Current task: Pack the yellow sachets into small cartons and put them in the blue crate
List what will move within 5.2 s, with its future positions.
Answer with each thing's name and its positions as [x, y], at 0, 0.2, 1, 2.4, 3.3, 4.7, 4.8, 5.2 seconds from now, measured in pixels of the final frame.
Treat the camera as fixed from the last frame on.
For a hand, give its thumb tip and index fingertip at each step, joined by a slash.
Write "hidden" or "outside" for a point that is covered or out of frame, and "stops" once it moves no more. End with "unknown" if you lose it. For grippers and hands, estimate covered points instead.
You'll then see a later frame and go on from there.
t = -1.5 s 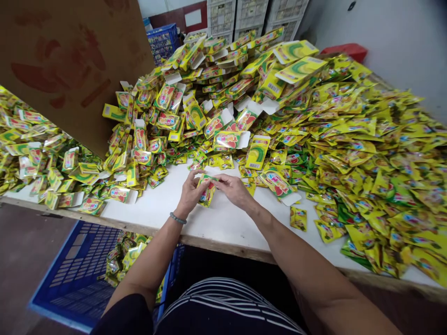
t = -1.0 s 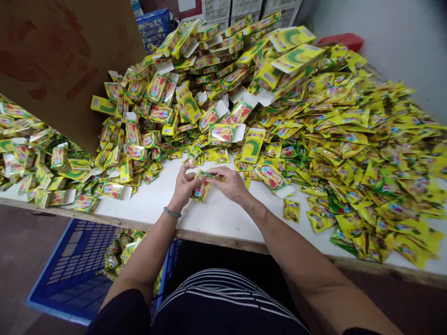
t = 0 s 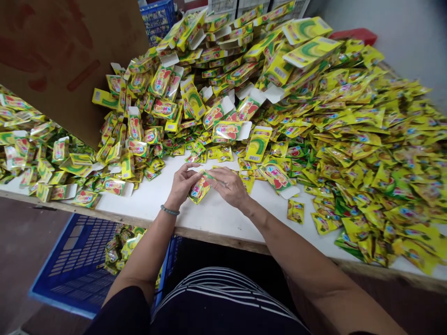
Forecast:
small yellow carton: [230, 131] [230, 131] [230, 131] [230, 131] [212, 164] [210, 183] [212, 182] [207, 178]
bunch of yellow sachets: hidden hidden [219, 173] [226, 158] [247, 151] hidden hidden hidden
left hand: [204, 173]/[199, 166] [203, 176]/[196, 166] [197, 160]/[189, 159] [222, 167]/[220, 149] [215, 163]/[207, 161] [215, 174]/[212, 168] [215, 174]/[211, 167] [208, 166]/[205, 160]
right hand: [206, 181]/[201, 173] [202, 185]/[196, 176] [217, 176]/[219, 170] [223, 166]/[223, 167] [237, 151]/[237, 154] [218, 165]/[218, 172] [216, 165]/[215, 174] [213, 168]/[213, 165]

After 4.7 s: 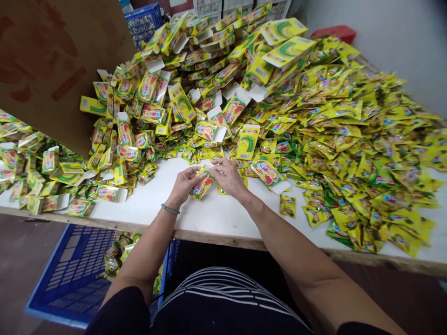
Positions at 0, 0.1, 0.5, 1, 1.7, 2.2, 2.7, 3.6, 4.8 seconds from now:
small yellow carton: [203, 184] [204, 183] [199, 179] [199, 186] [199, 187] [184, 196] hidden hidden hidden
small yellow carton: [208, 131] [208, 131] [208, 131] [208, 131] [208, 131] [208, 131] [208, 131] [208, 131] [201, 172]
bunch of yellow sachets: [223, 189] [223, 189] [223, 189] hidden hidden hidden [221, 190] [211, 169] [230, 154]
left hand: [207, 175]/[204, 169] [207, 174]/[204, 168] [199, 167]/[196, 161] [204, 173]/[195, 166] [201, 173]/[197, 167] [188, 183]/[188, 180] [171, 158]/[167, 162] [205, 170]/[201, 170] [200, 170]/[198, 167]
right hand: [210, 165]/[210, 172] [208, 166]/[207, 174] [204, 169]/[205, 166] [206, 172]/[201, 172] [207, 175]/[200, 172] [205, 176]/[202, 178] [217, 191]/[218, 181] [209, 165]/[214, 167] [225, 151]/[223, 150]

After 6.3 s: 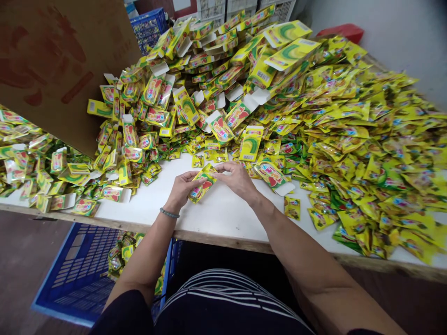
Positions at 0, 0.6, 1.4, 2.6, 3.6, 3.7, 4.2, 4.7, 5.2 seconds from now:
small yellow carton: [200, 188] [202, 188] [201, 189] [152, 222] hidden hidden hidden hidden hidden
small yellow carton: [221, 128] [221, 128] [221, 128] [221, 128] [221, 128] [221, 128] [221, 128] [221, 128] [197, 171]
bunch of yellow sachets: hidden hidden hidden hidden [208, 169] [204, 173] [208, 178] [217, 166] [217, 163]
left hand: [207, 181]/[204, 175] [206, 176]/[201, 166] [203, 177]/[193, 168] [166, 210]/[167, 208] [183, 165]/[182, 168] [197, 171]/[194, 173] [209, 180]/[202, 177] unknown
right hand: [211, 174]/[212, 172] [207, 172]/[206, 174] [205, 174]/[206, 179] [198, 179]/[193, 174] [211, 171]/[208, 172] [210, 173]/[210, 175] [206, 175]/[206, 173] [219, 167]/[217, 163] [216, 162]/[217, 159]

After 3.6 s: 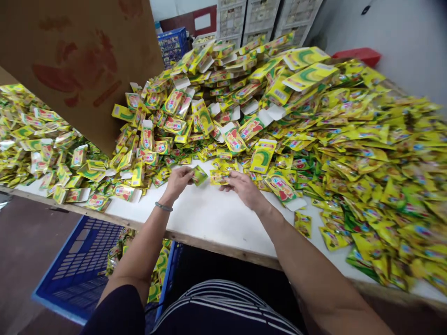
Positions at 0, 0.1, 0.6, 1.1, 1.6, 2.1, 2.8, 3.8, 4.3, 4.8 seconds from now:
small yellow carton: [234, 140] [234, 140] [234, 140] [234, 140] [208, 177] [213, 187] [211, 189] [213, 198] [214, 199] [211, 196]
bunch of yellow sachets: [220, 177] [215, 180] [219, 185] [228, 175] [229, 171] [228, 173] [228, 177] [224, 180] [225, 181] hidden
left hand: [196, 170]/[194, 173] [209, 177]/[205, 179] [220, 188]/[213, 184] unknown
right hand: [223, 179]/[219, 180] [222, 180]/[221, 182] [218, 182]/[217, 181] [230, 175]/[228, 171] [229, 170]/[228, 167] [226, 173]/[223, 169] [232, 172]/[227, 170] [225, 177]/[221, 171] [224, 182]/[220, 172] [220, 182]/[215, 165]

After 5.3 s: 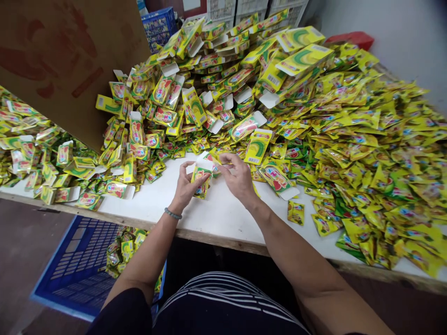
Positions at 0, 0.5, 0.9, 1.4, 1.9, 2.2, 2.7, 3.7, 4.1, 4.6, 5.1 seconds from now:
small yellow carton: [201, 181] [202, 182] [199, 184] [200, 185] [187, 190] [134, 229] hidden hidden hidden hidden hidden
small yellow carton: [210, 162] [210, 162] [210, 162] [210, 162] [206, 163] [208, 165] [191, 173] [192, 182] [197, 180] [193, 182] [171, 174]
bunch of yellow sachets: hidden hidden hidden hidden hidden hidden hidden [214, 166] [211, 165] [202, 168] [177, 157]
left hand: [208, 178]/[195, 166] [202, 175]/[196, 168] [200, 174]/[192, 170] [202, 175]/[195, 171] [190, 178]/[185, 176] [147, 218]/[142, 218] [197, 173]/[190, 170] [197, 177]/[195, 173] [202, 177]/[200, 173] [200, 178]/[198, 169] [174, 168]/[175, 160]
right hand: [213, 168]/[212, 160] [209, 173]/[208, 173] [205, 175]/[200, 171] [207, 174]/[204, 171] [202, 172]/[198, 168] [205, 175]/[209, 161] [201, 179]/[198, 169] [214, 164]/[211, 160] [212, 163]/[217, 163] [204, 169]/[210, 171] [176, 157]/[171, 154]

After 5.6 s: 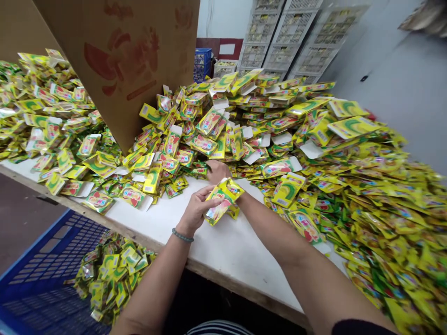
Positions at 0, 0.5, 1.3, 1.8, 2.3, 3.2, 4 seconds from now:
small yellow carton: [219, 205] [221, 215] [227, 217] [228, 218] [231, 218] [247, 215] [244, 216]
bunch of yellow sachets: [231, 189] [236, 205] [242, 208] [242, 210] hidden hidden hidden
left hand: [223, 201]/[221, 188] [232, 212]/[227, 202] [239, 215]/[232, 203] [240, 216]/[235, 205] [242, 216]/[236, 203] [255, 204]/[245, 191] [253, 205]/[238, 195]
right hand: [209, 170]/[205, 167] [257, 205]/[257, 203] [259, 202]/[258, 205] [257, 209]/[261, 202] [253, 204]/[254, 207] [259, 203]/[252, 201] [257, 206]/[249, 206]

